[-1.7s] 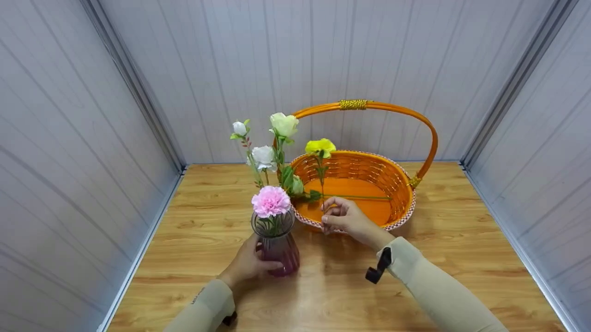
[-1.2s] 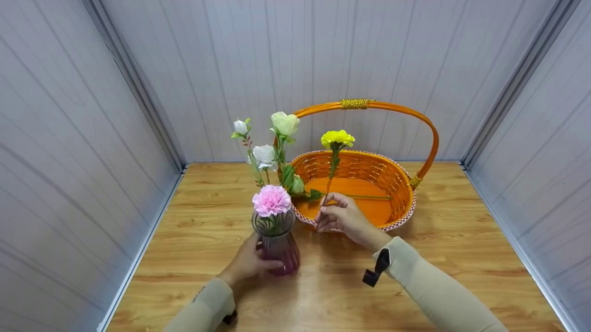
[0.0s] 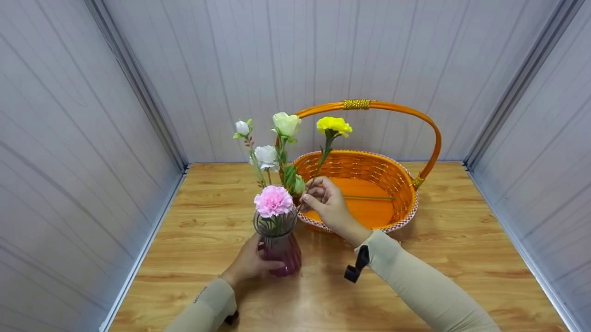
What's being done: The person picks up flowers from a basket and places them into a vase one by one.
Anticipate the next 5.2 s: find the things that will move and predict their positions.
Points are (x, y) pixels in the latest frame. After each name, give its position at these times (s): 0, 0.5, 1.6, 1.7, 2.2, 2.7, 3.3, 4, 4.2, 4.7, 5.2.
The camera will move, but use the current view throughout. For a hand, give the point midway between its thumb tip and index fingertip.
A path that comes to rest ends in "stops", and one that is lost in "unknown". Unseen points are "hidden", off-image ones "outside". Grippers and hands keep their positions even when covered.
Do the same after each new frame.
yellow carnation: (332, 131) (319, 139) (274, 167) (272, 167) (286, 170) (300, 187) (296, 198) stops
right hand: (301, 191) (297, 196) (281, 215) (280, 212) (287, 205) (304, 202) (326, 200) (347, 199) (349, 197) (349, 189) (345, 179)

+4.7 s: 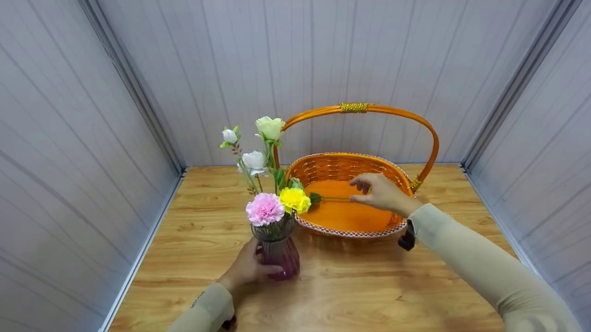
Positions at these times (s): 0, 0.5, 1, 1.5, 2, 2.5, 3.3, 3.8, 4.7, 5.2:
light green rose: (315, 198) (315, 198) (315, 198) (315, 198) (315, 198) (315, 198) (316, 194) (317, 182) (322, 166) (320, 164)
right hand: (347, 192) (343, 182) (338, 178) (337, 179) (337, 187) (339, 191) (345, 202) (346, 191) (354, 175) (356, 173)

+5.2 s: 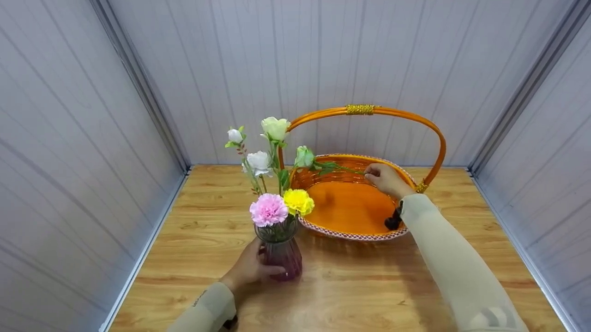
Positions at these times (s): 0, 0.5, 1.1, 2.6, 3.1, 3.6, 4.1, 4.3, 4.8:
light green rose: (326, 167) (327, 169) (328, 176) (338, 160) (346, 153) (341, 154) (382, 150) (398, 157) (410, 162)
right hand: (361, 175) (363, 178) (365, 188) (367, 192) (365, 191) (359, 198) (355, 201) (355, 197) (353, 194)

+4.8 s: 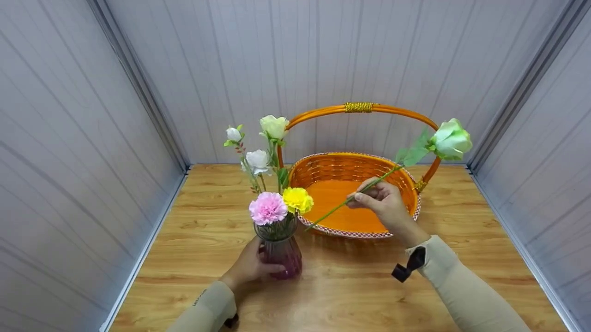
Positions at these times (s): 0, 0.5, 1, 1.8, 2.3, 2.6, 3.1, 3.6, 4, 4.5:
light green rose: (409, 160) (405, 159) (385, 164) (356, 173) (340, 173) (328, 184) (329, 173) (326, 173) (312, 183) (311, 183)
right hand: (352, 192) (342, 191) (325, 199) (307, 205) (303, 206) (293, 211) (297, 202) (304, 192) (293, 203) (296, 207)

